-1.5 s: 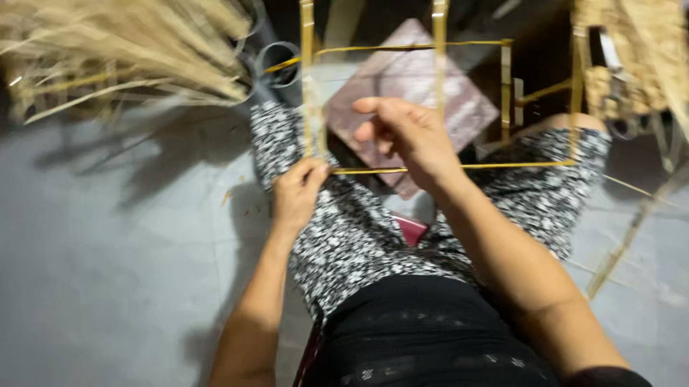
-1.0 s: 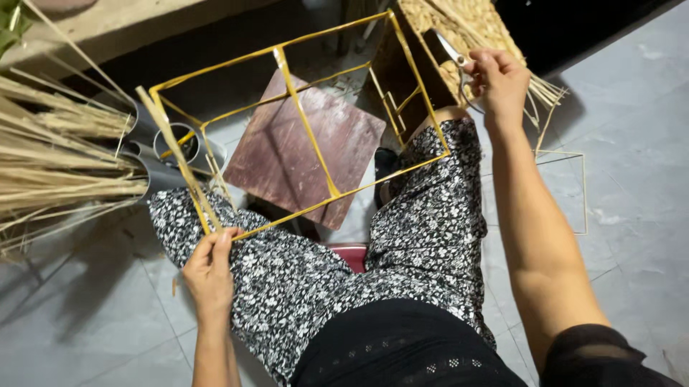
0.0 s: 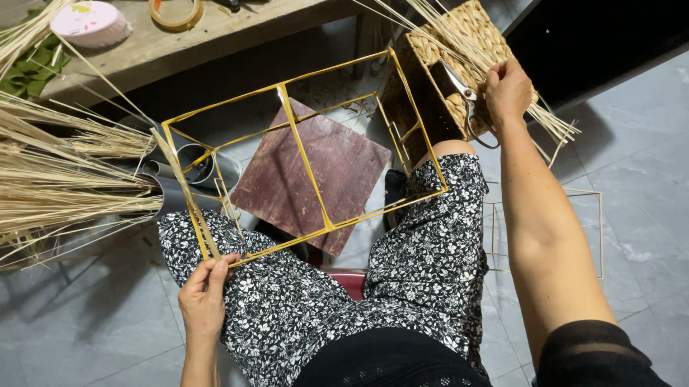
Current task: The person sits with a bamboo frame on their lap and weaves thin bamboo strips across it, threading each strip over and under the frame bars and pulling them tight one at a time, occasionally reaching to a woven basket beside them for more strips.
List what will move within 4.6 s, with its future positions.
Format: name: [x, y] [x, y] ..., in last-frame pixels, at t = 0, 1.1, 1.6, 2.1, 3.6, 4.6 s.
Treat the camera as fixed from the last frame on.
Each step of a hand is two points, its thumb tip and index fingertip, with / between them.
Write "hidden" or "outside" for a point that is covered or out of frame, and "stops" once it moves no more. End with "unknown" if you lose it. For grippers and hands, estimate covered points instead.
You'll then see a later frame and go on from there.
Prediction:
yellow rectangular frame: [301, 159] [308, 152] [304, 161] [287, 173] [259, 191] [255, 188]
flat tan binding strip: [184, 191] [195, 183] [190, 194] [169, 201] [137, 234] [154, 235]
thin pale bamboo stick: hidden hidden hidden [363, 148] [185, 263] [187, 263]
left hand: [222, 262]/[232, 258] [229, 254]/[239, 252] [223, 264]/[231, 258] [205, 271]/[206, 270] [184, 273]/[181, 272] [180, 277]/[182, 258]
right hand: [492, 68]/[495, 71] [488, 37]/[489, 33] [539, 5]/outside [386, 72]/[390, 72] [170, 232]/[177, 234] [215, 299]/[198, 277]

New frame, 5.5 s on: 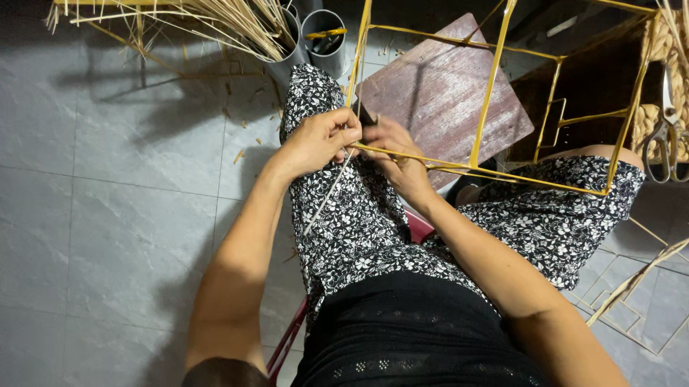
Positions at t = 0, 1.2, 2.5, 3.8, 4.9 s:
yellow rectangular frame: [490, 81] [489, 77] [488, 74] [495, 65] [488, 74]
flat tan binding strip: [368, 134] [374, 130] [402, 71] [409, 87] [374, 148]
right hand: [371, 154]/[367, 149] [375, 162]/[381, 133] [399, 153]/[388, 148] [436, 58]/[434, 56] [379, 163]/[381, 138]

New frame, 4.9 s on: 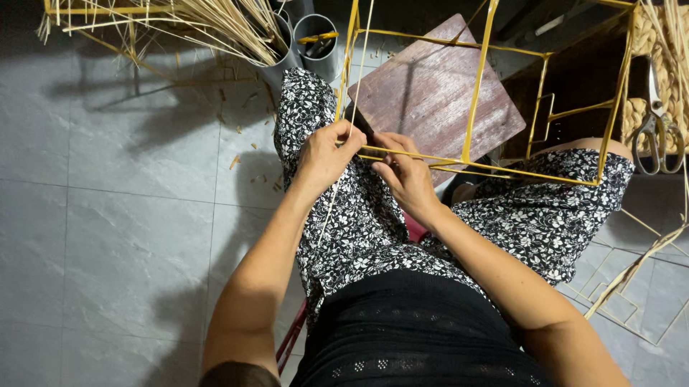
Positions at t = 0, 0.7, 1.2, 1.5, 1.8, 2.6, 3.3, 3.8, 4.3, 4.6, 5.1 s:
yellow rectangular frame: [480, 75] [479, 75] [480, 80] [482, 80] [482, 80] [481, 83] [484, 78] [486, 82] [489, 76] [490, 65] [500, 63]
flat tan binding strip: [371, 151] [377, 176] [387, 199] [385, 202] [382, 203] [377, 204] [405, 136] [391, 86] [382, 90] [385, 69] [395, 66]
thin pale bamboo stick: [353, 116] [349, 118] [349, 122] [353, 120] [352, 122] [365, 116] [357, 99] [378, 75] [387, 68] [396, 51] [410, 40]
left hand: [360, 135]/[356, 142] [355, 131]/[352, 124] [352, 130]/[354, 127] [345, 131]/[339, 121] [379, 182]/[377, 188] [358, 142]/[355, 125] [365, 145]/[363, 137] [372, 140]/[372, 148] [375, 135]/[374, 143] [376, 129]/[375, 138] [385, 126]/[383, 134]
right hand: [376, 165]/[378, 140] [379, 193]/[387, 171] [388, 198]/[384, 207] [384, 202]/[379, 211] [382, 206]/[377, 213] [380, 210]/[373, 221] [406, 111]/[390, 121] unknown

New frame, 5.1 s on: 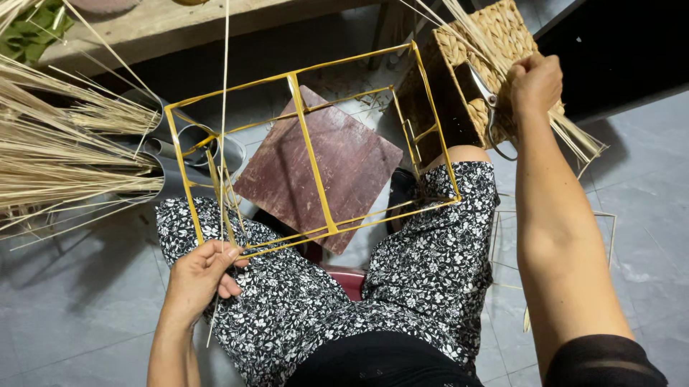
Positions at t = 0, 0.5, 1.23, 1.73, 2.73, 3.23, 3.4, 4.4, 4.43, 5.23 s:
yellow rectangular frame: [310, 153] [310, 161] [309, 161] [310, 168] [302, 177] [302, 178] [301, 175] [297, 176] stops
flat tan binding strip: [220, 193] [217, 199] [219, 200] [211, 211] [201, 218] [204, 217] [209, 213] [259, 262] [261, 266] [225, 221]
thin pale bamboo stick: [223, 167] [222, 172] [224, 172] [215, 220] [207, 250] [207, 250] [206, 248] [205, 250] [205, 250] [199, 246]
thin pale bamboo stick: [517, 84] [555, 87] [607, 82] [473, 139] [225, 243] [222, 250] [223, 250] [213, 251] stops
left hand: [233, 250]/[239, 254] [232, 255]/[239, 258] [232, 255]/[238, 256] [227, 258]/[231, 259] [213, 260]/[218, 261] [214, 261]/[218, 261] [215, 262]/[217, 258] [215, 265]/[226, 268] [214, 266]/[225, 269] [222, 266]/[224, 265]
right hand: [518, 62]/[520, 62] [539, 61]/[540, 58] [595, 52]/[594, 47] unknown

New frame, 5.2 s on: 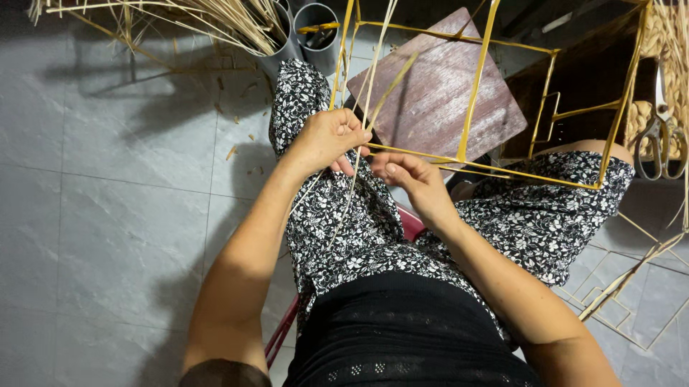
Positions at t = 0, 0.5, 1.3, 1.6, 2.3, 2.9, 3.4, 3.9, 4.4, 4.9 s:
flat tan binding strip: [392, 91] [379, 146] [395, 100] [398, 120] [375, 164] [387, 173] [392, 103] [378, 151] [374, 148] [387, 126]
left hand: [367, 134]/[362, 136] [367, 133]/[362, 143] [367, 139]/[364, 144] [365, 140]/[365, 143] [362, 145]/[366, 143] [361, 144]/[365, 140] [369, 140]/[363, 140] [369, 138]/[363, 146] [353, 133]/[354, 121] [367, 141]/[372, 141]
right hand: [390, 160]/[378, 150] [379, 152]/[377, 147] [401, 168]/[387, 176] [403, 157]/[402, 137] [377, 167]/[376, 164] [386, 160]/[377, 169] [392, 161]/[382, 153] [379, 158]/[374, 149] [395, 146]/[385, 153] [410, 108]/[392, 109]

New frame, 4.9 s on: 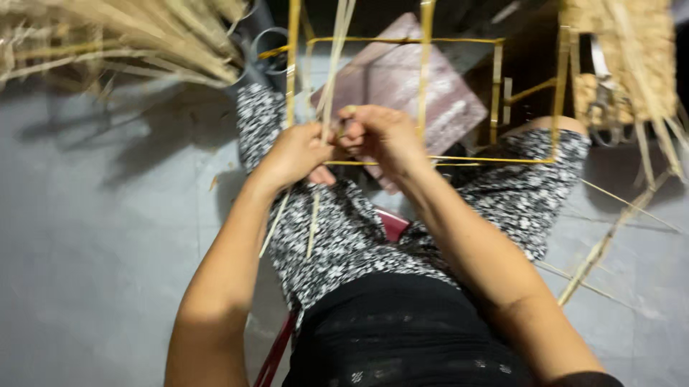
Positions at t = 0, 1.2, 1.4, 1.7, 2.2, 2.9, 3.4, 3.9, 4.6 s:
yellow rectangular frame: [423, 73] [427, 68] [426, 69] [427, 70] [427, 73] [426, 78] [429, 78] [427, 83] [426, 92]
flat tan binding strip: [342, 129] [350, 110] [349, 109] [349, 112] [349, 113] [347, 115] [350, 117] [348, 110] [345, 107]
thin pale bamboo stick: [321, 108] [335, 70] [333, 72] [333, 72] [325, 89] [324, 92] [324, 101] [314, 126] [313, 134]
thin pale bamboo stick: [327, 118] [340, 70] [339, 72] [337, 74] [335, 85] [336, 88] [337, 97] [333, 127] [332, 133]
thin pale bamboo stick: hidden [655, 67] [670, 65] outside [671, 79] [571, 95] [585, 95] [416, 92] [353, 128]
left hand: [328, 146]/[334, 146] [344, 141]/[346, 150] stops
right hand: [359, 109]/[344, 112] [671, 57]/[671, 60] [683, 56]/[685, 58] outside [683, 87]/[681, 76] [571, 107]/[566, 105] [598, 83]/[594, 84] [444, 49]/[443, 55] [356, 108]/[360, 113]

